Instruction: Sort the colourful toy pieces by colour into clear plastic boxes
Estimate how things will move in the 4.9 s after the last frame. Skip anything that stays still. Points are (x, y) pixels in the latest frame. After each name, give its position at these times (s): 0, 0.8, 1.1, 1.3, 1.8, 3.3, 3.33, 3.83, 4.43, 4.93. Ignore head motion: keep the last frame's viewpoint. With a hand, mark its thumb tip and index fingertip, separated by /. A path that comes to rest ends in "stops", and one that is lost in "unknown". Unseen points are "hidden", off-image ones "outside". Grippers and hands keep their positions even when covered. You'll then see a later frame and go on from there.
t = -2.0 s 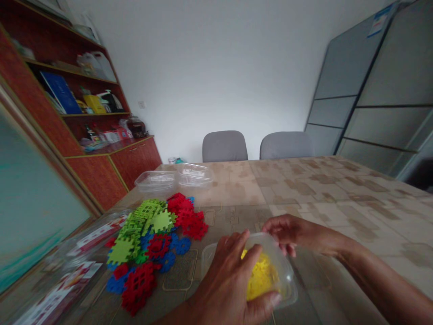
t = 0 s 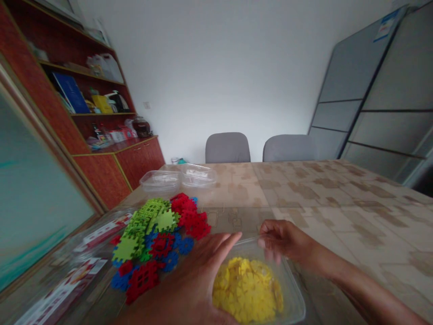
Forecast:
clear plastic lid: (252, 278) (196, 241) (120, 216) (63, 249) hidden (56, 268) stops
clear plastic box: (254, 293) (245, 281) (243, 278) (242, 279) (243, 275) (140, 208) (140, 209) (145, 197) (217, 191) (236, 184)
bunch of yellow toy pieces: (248, 290) (249, 283) (248, 282) (247, 282) (248, 279) (142, 215) (145, 222) (166, 252) stops
left hand: outside/(239, 240) (206, 304)/(197, 222) (126, 253)/(126, 212) (76, 264)/(66, 233) unknown
right hand: (256, 241)/(265, 247) (249, 242)/(246, 242) (250, 247)/(245, 250) (247, 250)/(246, 254) (248, 250)/(253, 263) (184, 231)/(188, 208) (185, 231)/(188, 209) (188, 228)/(184, 214) (230, 184)/(230, 186) unknown

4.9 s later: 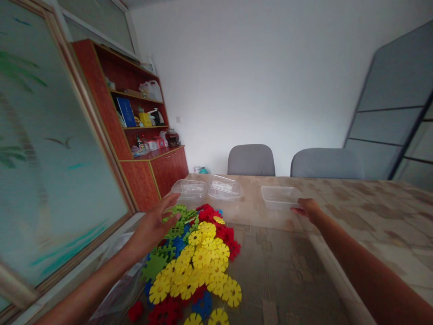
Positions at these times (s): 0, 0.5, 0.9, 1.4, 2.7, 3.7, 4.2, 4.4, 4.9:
clear plastic box: (268, 202) (285, 198) stops
bunch of yellow toy pieces: (200, 266) (200, 266) (200, 266) (205, 266) (305, 294) (286, 302) hidden hidden hidden
pile of colourful toy pieces: (189, 255) (189, 255) (189, 255) (188, 256) (218, 253) (224, 260) (242, 266) (241, 265) (238, 262)
left hand: (183, 212)/(182, 196) (166, 211)/(168, 197) (176, 304)/(178, 249) outside/(188, 267) unknown

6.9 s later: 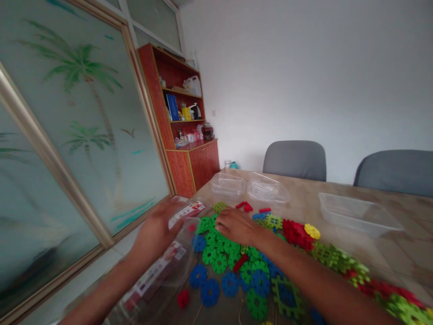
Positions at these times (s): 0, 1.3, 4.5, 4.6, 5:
clear plastic lid: (173, 248) (176, 234) (185, 232) stops
pile of colourful toy pieces: (271, 257) (275, 260) (332, 303) (329, 296) (318, 287)
clear lid with red label: (150, 275) (150, 275) hidden hidden (177, 278)
left hand: (185, 220)/(188, 206) (175, 209)/(172, 214) unknown
right hand: (217, 227)/(220, 230) (202, 242)/(199, 240) (288, 281)/(271, 249) (249, 264)/(239, 239) (214, 253)/(204, 242)

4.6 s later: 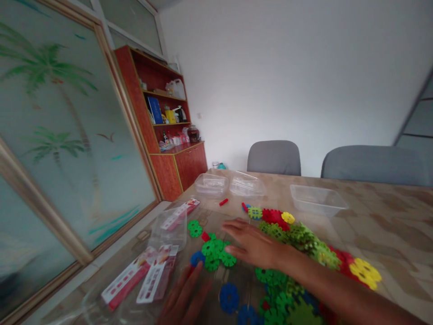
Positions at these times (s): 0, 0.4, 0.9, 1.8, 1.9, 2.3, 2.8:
pile of colourful toy pieces: (288, 264) (283, 261) (291, 267) (296, 268) (296, 270) (307, 283) (336, 297)
right hand: (226, 250)/(219, 231) (197, 247)/(189, 238) (257, 268)/(252, 267) (284, 214)/(280, 211) (277, 216)/(274, 214) (287, 212)/(282, 228) (337, 248)/(332, 274)

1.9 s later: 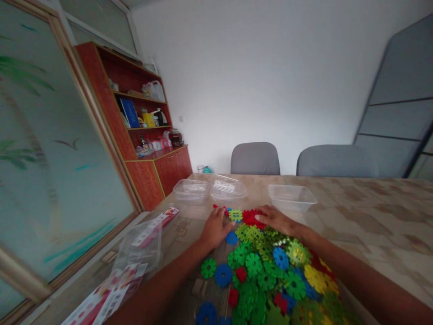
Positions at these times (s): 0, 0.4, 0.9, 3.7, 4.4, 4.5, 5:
pile of colourful toy pieces: (274, 269) (283, 281) (302, 294) (274, 292) (268, 281) (268, 281) (273, 279)
left hand: (232, 223)/(229, 211) (259, 229)/(256, 218) (293, 285)/(288, 242) (230, 270)/(233, 250) (218, 200)/(227, 189) (217, 198)/(226, 188) (226, 194)/(224, 193)
right hand: (255, 217)/(254, 215) (263, 212)/(260, 229) (301, 246)/(300, 271) outside (250, 226)/(248, 226) (249, 230)/(246, 230) (308, 237)/(295, 234)

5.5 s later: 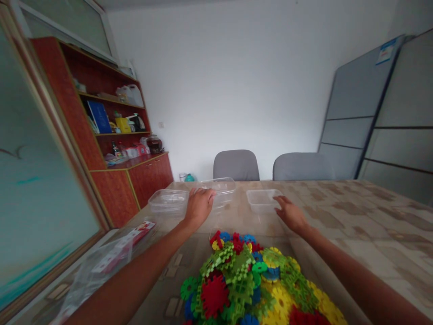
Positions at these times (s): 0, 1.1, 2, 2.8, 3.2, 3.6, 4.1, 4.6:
clear plastic box: (265, 200) (302, 209) (310, 212) stops
clear plastic box: (218, 187) (264, 209) (258, 211) stops
clear plastic box: (215, 200) (215, 200) (219, 196) (251, 196) stops
clear plastic box: (168, 198) (168, 198) (168, 198) (168, 198) (168, 198) (170, 200) (174, 201) (174, 188)
clear plastic box: (168, 205) (168, 205) (168, 205) (168, 205) (168, 205) (168, 205) (175, 209) (194, 215)
left hand: (212, 196)/(215, 197) (265, 224)/(267, 214) (215, 204)/(212, 200) (224, 195)/(223, 191) unknown
right hand: (272, 210)/(271, 203) (305, 211)/(304, 215) (279, 219)/(272, 221) (276, 218)/(272, 219) (255, 202)/(254, 199) (258, 198)/(259, 201) (227, 204)/(221, 205) (217, 209)/(210, 207)

